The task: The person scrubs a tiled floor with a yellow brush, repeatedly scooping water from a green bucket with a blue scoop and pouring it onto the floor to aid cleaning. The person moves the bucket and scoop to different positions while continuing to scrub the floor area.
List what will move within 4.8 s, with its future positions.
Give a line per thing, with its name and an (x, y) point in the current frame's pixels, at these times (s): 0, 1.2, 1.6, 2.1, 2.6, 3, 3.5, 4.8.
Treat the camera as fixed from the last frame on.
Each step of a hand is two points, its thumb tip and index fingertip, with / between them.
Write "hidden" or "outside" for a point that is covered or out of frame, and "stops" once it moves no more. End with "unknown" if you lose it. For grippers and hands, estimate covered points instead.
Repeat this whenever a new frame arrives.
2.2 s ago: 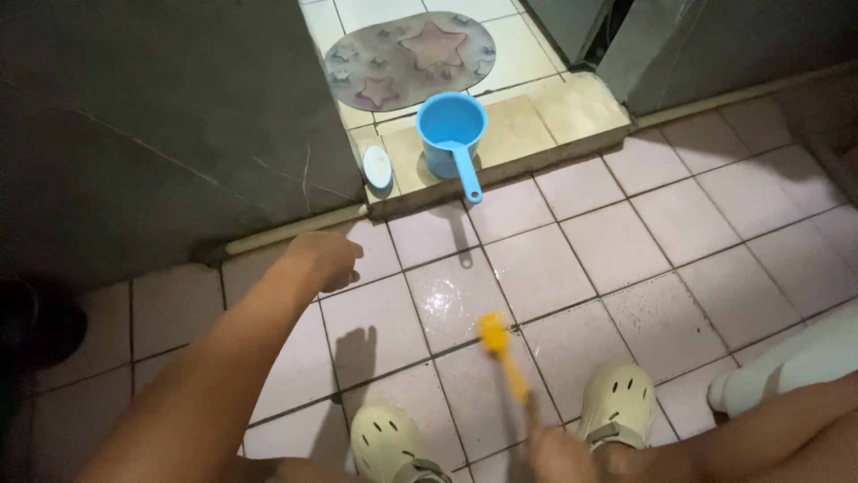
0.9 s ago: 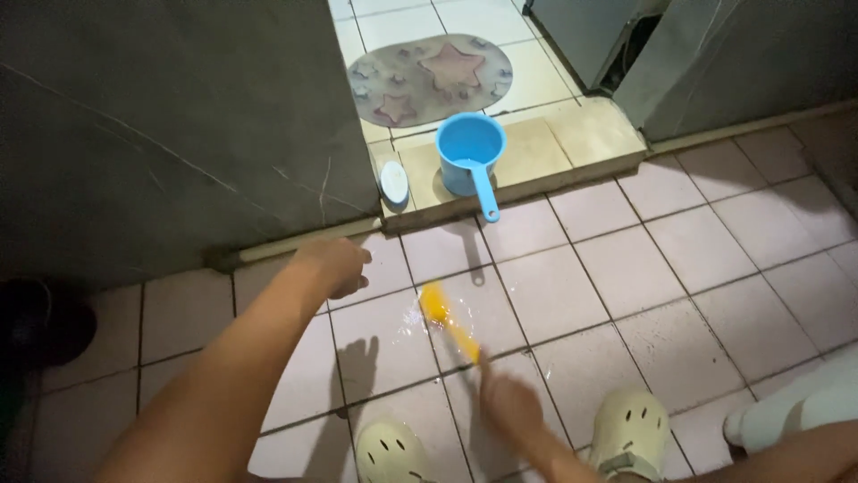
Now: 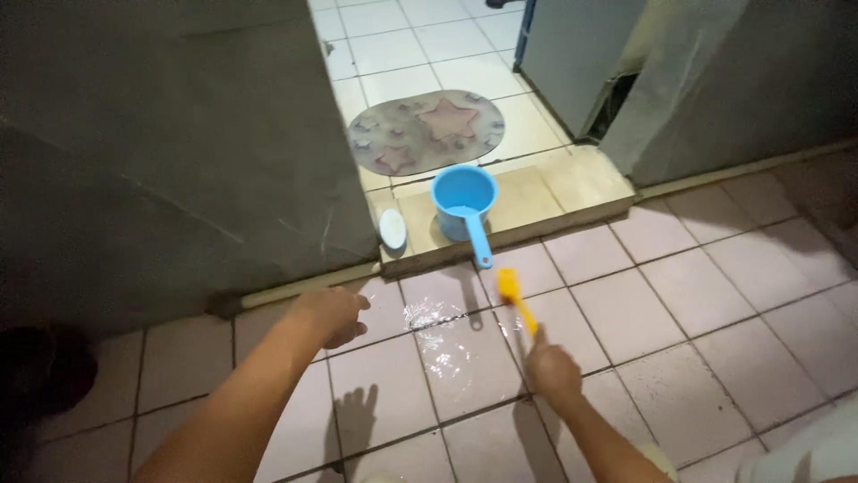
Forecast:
yellow long-handled scrub brush: (519, 305) (349, 339) (358, 318) (443, 314) (492, 327) (521, 328) (516, 333) (570, 274)
left hand: (362, 330)/(366, 306) (277, 373)/(267, 375) (289, 356)/(274, 362) (297, 357)/(290, 352) (364, 318)/(365, 293) (450, 296)/(452, 269) (474, 302)/(478, 272) (486, 318)/(493, 270)
right hand: (532, 337)/(530, 361) (387, 367)/(399, 361) (392, 350)/(399, 344) (461, 361)/(463, 356) (519, 380)/(520, 352) (541, 386)/(544, 351) (545, 381)/(544, 353) (606, 308)/(605, 281)

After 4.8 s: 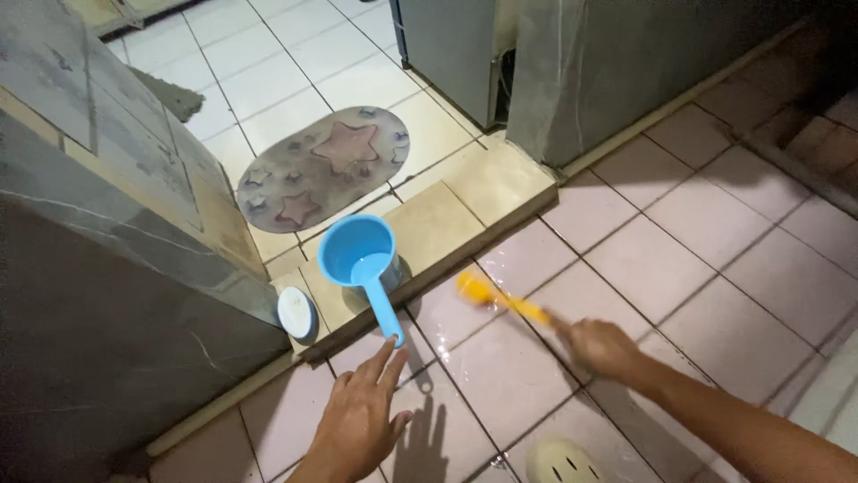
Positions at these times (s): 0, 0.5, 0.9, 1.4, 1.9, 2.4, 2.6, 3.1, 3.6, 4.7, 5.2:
yellow long-handled scrub brush: (507, 301) (523, 280) (538, 309) (571, 297) (551, 286) (525, 290) (490, 329) (502, 305) (424, 406) (402, 429) (420, 433)
left hand: (409, 414)/(403, 348) (407, 425)/(407, 355) (408, 423)/(408, 359) (409, 429)/(409, 363) (411, 428)/(413, 360) (406, 398)/(412, 330) (389, 365)/(386, 332) (507, 294)/(520, 320) (431, 447)/(421, 425) outside/(375, 453) (367, 474)/(379, 438)
right hand: (553, 333)/(547, 298) (566, 327)/(563, 295) (600, 361)/(588, 324) (617, 358)/(617, 318) (589, 344)/(588, 308) (566, 341)/(564, 307) (553, 351)/(546, 340) (516, 310)/(531, 311) (543, 382)/(516, 320) (577, 360)/(545, 323) (579, 363)/(545, 323)

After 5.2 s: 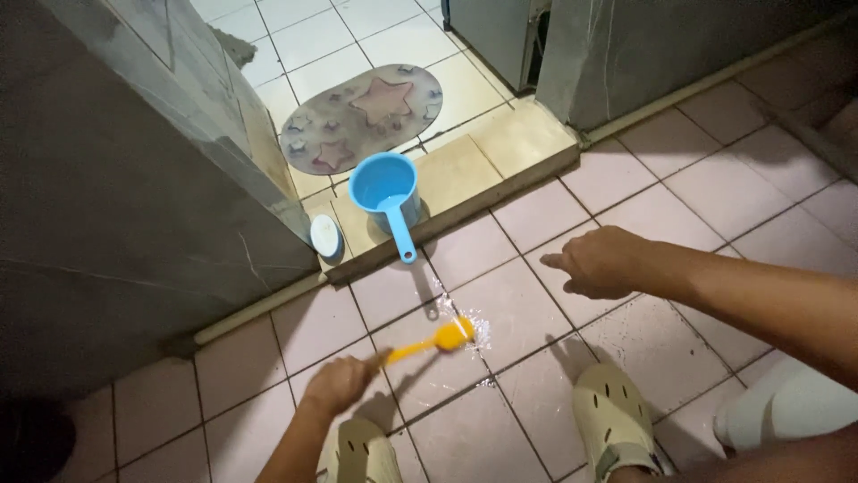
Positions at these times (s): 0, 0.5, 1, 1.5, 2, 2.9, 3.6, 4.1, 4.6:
yellow long-handled scrub brush: (424, 346) (432, 343) (426, 326) (405, 322) (414, 322) (469, 324) (486, 293) (530, 306) (501, 285)
left hand: (375, 370)/(388, 346) (386, 366)/(391, 362) (388, 357)/(394, 336) (372, 357)/(380, 334) (375, 359)/(382, 334) (435, 355)/(436, 332) (476, 341)/(465, 314) (491, 331)/(493, 307) (475, 321)/(480, 305)
right hand: (568, 287)/(543, 255) (562, 288)/(549, 264) (562, 303)/(526, 263) (565, 300)/(532, 263) (567, 299)/(537, 264) (577, 290)/(551, 257) (572, 290)/(550, 260) (566, 292)/(557, 269) (577, 291)/(560, 266)

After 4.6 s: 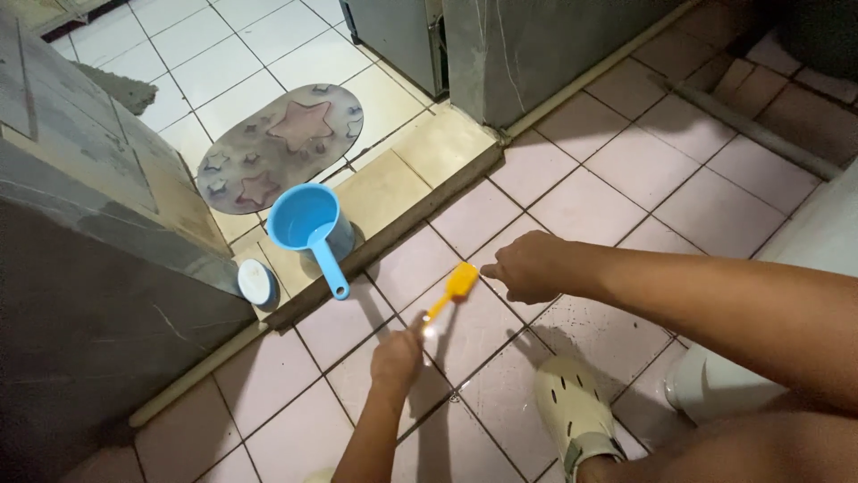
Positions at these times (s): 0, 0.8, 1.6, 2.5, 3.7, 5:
yellow long-handled scrub brush: (445, 299) (452, 352) (371, 344) (361, 335) (390, 316) (428, 297)
left hand: (425, 341)/(428, 323) (412, 389)/(412, 364) (362, 400)/(352, 373) (369, 379)/(355, 360) (387, 360)/(370, 346) (330, 342)/(334, 300)
right hand: (510, 296)/(492, 273) (507, 287)/(485, 262) (509, 286)/(485, 260) (513, 293)/(490, 267) (501, 250)/(470, 229) (455, 333)/(464, 310)

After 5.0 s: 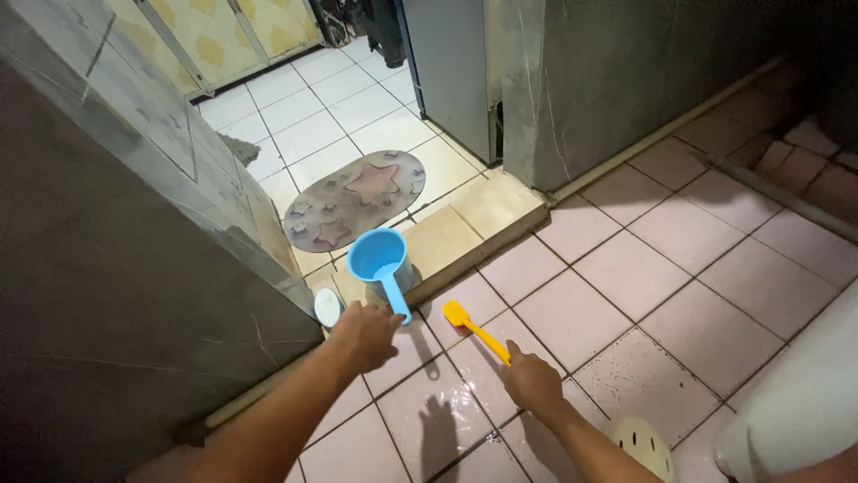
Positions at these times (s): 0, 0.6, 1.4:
yellow long-handled scrub brush: (477, 331) (479, 335) (520, 321)
left hand: (396, 355)/(402, 321) (404, 380)/(403, 354) (392, 361)/(392, 344)
right hand: (500, 366)/(510, 347) (508, 371)/(512, 349) (540, 362)/(549, 342)

